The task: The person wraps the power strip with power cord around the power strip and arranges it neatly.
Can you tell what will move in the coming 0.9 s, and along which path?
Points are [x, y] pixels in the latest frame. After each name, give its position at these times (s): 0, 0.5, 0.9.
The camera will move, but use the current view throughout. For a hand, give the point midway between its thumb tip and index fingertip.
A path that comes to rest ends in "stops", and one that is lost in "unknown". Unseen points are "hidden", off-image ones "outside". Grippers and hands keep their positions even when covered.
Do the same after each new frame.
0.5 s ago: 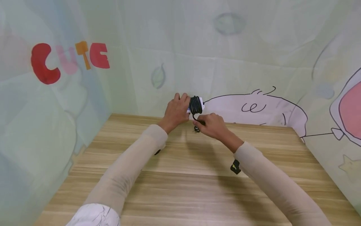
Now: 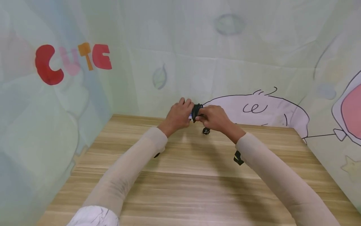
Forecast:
white power strip with black cord: [195, 112] [197, 118] [198, 119]

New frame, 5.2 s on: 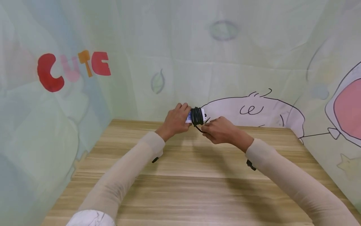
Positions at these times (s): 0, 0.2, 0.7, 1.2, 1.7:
right hand: [199, 134] [199, 136] [198, 128] [198, 115] unknown

